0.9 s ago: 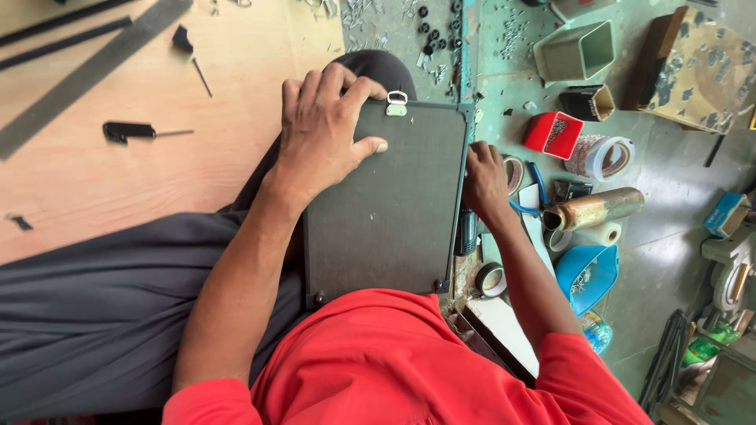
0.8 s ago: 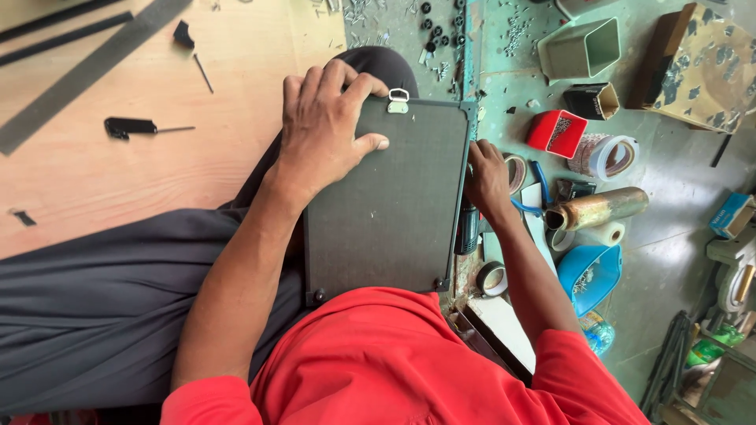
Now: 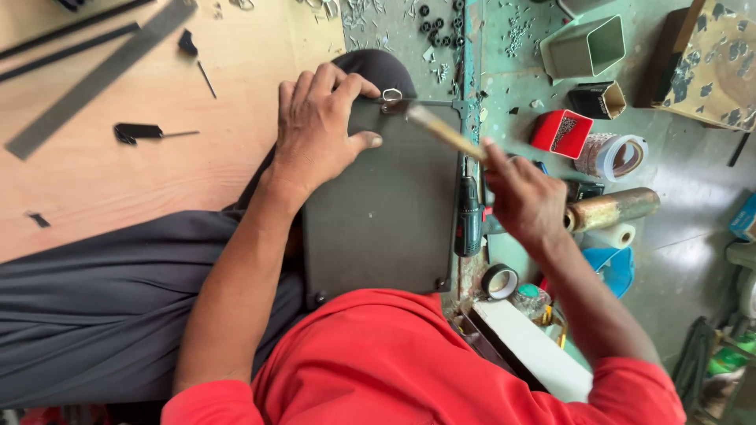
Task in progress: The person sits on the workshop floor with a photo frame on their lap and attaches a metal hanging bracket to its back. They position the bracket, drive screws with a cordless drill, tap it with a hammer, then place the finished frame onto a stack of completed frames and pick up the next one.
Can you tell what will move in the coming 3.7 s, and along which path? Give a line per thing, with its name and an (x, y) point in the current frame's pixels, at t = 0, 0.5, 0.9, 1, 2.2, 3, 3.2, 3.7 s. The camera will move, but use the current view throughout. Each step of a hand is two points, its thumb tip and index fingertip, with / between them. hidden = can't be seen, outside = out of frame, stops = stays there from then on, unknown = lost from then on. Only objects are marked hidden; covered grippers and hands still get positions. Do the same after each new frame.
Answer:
cordless drill: (469, 217) (469, 217) (469, 217) (459, 216) (465, 140) (429, 134) (425, 139) (414, 133)
wooden-handled hammer: (442, 130) (469, 177) hidden hidden hidden hidden hidden hidden
left hand: (379, 143)/(370, 93) (374, 144)/(388, 96) (373, 134)/(382, 99) (374, 135)/(383, 99) (391, 130)/(393, 112) (393, 131)/(393, 103) (390, 133)/(390, 86) (391, 137)/(380, 82)
right hand: (507, 177)/(506, 145) (476, 197)/(479, 172) (476, 229)/(479, 192) (474, 230)/(480, 193) (505, 170)/(505, 139) (500, 167)/(494, 132) (506, 171)/(499, 129) (501, 167)/(493, 122)

